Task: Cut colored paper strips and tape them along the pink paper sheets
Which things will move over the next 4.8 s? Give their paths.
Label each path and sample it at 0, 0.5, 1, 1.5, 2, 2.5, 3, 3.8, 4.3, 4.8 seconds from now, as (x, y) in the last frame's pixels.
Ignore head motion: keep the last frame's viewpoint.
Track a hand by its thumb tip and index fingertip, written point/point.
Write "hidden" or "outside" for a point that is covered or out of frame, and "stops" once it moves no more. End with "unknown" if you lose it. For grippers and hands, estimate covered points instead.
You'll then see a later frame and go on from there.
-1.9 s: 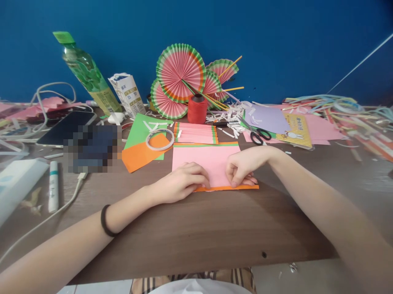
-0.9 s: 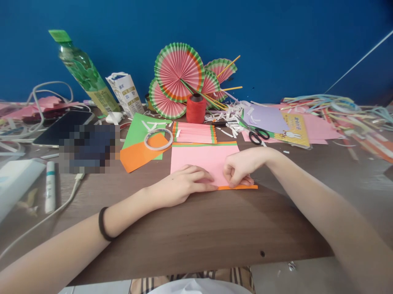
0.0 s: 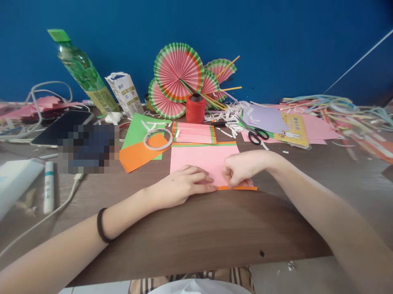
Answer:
pink paper sheet with orange and green borders: (208, 166) (207, 165) (205, 165) (205, 165) (205, 165) (201, 163) stops
left hand: (198, 188)/(218, 189) (196, 187)/(218, 189) (196, 188)/(216, 188) (195, 187)/(217, 189) (196, 187)/(216, 188) (190, 182)/(210, 186) (191, 178)/(205, 176) (192, 178)/(208, 176) (193, 182)/(207, 177) (187, 184)/(203, 173)
right hand: (236, 188)/(237, 189) (235, 190)/(245, 185) (241, 184)/(242, 186) (242, 184)/(243, 185) (238, 186)/(243, 175) (243, 181)/(246, 169) (221, 184)/(232, 172) (204, 178)/(220, 171) (218, 183)/(230, 171) (241, 181)/(244, 166)

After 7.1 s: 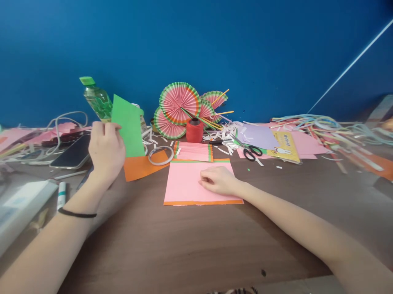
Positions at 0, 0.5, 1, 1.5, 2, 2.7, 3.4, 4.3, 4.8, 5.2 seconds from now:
green paper sheet: (127, 127) (183, 154) (184, 157) (195, 168) (187, 164) (182, 156) (168, 149) stops
black-handled scissors: (247, 149) (247, 149) (247, 149) (247, 149) (246, 148) (245, 147) (234, 150) (209, 160) stops
left hand: (117, 134)/(120, 127) (180, 169)/(190, 163) (183, 174)/(195, 170) (180, 162)/(181, 154) (176, 164)/(177, 160) (172, 160)/(171, 154) (164, 156)/(159, 150) (162, 155)/(161, 149) stops
right hand: (202, 182)/(209, 184) (208, 169)/(201, 164) (203, 167)/(201, 156) (210, 156)/(205, 152) (243, 148)/(240, 142) (250, 155)/(249, 149) (240, 159)/(230, 152) (209, 172)/(210, 166) stops

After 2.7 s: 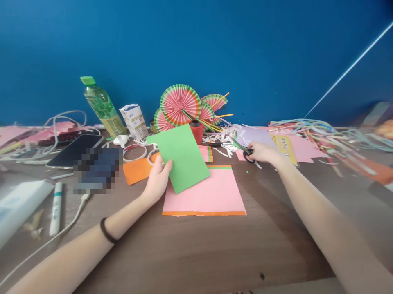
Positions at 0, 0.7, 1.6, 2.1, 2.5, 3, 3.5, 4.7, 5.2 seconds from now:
green paper sheet: (182, 158) (169, 150) (167, 148) (167, 148) (167, 148) (168, 148) (168, 149) (171, 151) (176, 153)
black-handled scissors: (244, 149) (233, 153) (209, 162) (209, 163) (209, 163) (209, 161) (209, 161) (207, 160) (205, 160)
left hand: (172, 161)/(171, 155) (164, 157)/(159, 151) (162, 156)/(161, 150) (163, 156)/(162, 150) (163, 156)/(162, 149) (163, 156)/(162, 149) (163, 156)/(162, 150) (166, 158)/(165, 152) (170, 160)/(170, 154)
right hand: (249, 157)/(248, 151) (240, 161)/(229, 155) (209, 174)/(210, 168) (208, 173)/(210, 168) (208, 174)/(210, 168) (210, 172)/(209, 168) (210, 171)/(209, 168) (209, 171)/(210, 169) (205, 172)/(206, 168)

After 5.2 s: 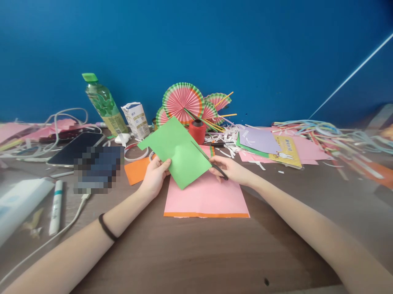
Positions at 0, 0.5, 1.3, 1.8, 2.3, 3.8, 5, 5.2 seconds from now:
green paper sheet: (179, 153) (179, 154) (180, 154) (180, 155) (181, 156) (188, 162) (190, 165) (192, 168)
left hand: (172, 159)/(172, 154) (173, 160)/(172, 155) (173, 160)/(173, 156) (174, 161)/(174, 156) (175, 160)/(175, 156) (181, 167)/(182, 159) (183, 168)/(185, 161) (184, 170)/(188, 161)

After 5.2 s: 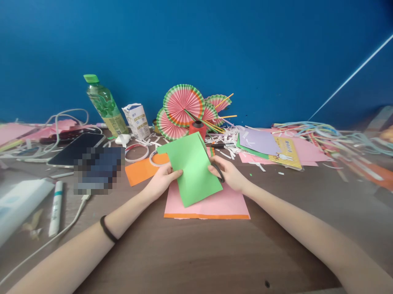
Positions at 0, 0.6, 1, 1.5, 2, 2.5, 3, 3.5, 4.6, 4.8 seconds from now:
green paper sheet: (192, 169) (194, 173) (194, 173) (193, 173) (189, 166) (181, 155) (184, 157) (173, 149) stops
black-handled scissors: (211, 158) (211, 159) (211, 159) (211, 159) (213, 158) (221, 149) (214, 159) (218, 158) (212, 178) (212, 178)
narrow green paper strip: hidden hidden hidden hidden (210, 146) (203, 156) (195, 166) (188, 177) stops
left hand: (185, 171)/(188, 162) (187, 173)/(190, 164) (187, 173)/(190, 164) (187, 173)/(190, 164) (184, 169)/(186, 162) (177, 162)/(177, 158) (174, 160)/(177, 159) (166, 155)/(167, 154) stops
right hand: (207, 167)/(209, 168) (207, 168)/(209, 167) (207, 168)/(208, 167) (207, 168)/(208, 168) (211, 161)/(211, 165) (217, 153)/(215, 155) (208, 169)/(214, 166) (213, 165)/(216, 167) (215, 190)/(218, 189) (215, 190)/(218, 189)

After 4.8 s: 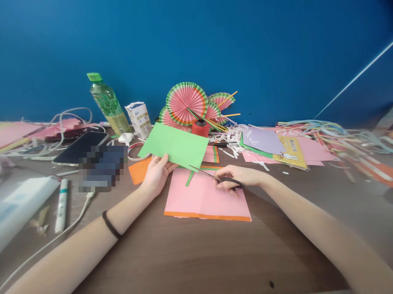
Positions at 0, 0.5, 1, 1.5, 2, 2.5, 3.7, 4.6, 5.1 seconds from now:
green paper sheet: (176, 147) (180, 149) (186, 159) (190, 150) (152, 137) (161, 141) (166, 144) stops
black-handled scissors: (216, 177) (222, 154) (220, 179) (225, 162) (212, 167) (207, 172) stops
left hand: (169, 154)/(169, 153) (180, 166)/(178, 165) (190, 178)/(191, 184) (195, 174)/(196, 183) (167, 147)/(171, 154) (174, 151)/(176, 155) (178, 155)/(180, 159) stops
right hand: (219, 189)/(221, 188) (222, 159)/(219, 163) (204, 179)/(207, 177) (214, 164)/(214, 161) (205, 169)/(208, 176) (198, 179)/(203, 181) (200, 179)/(205, 180) stops

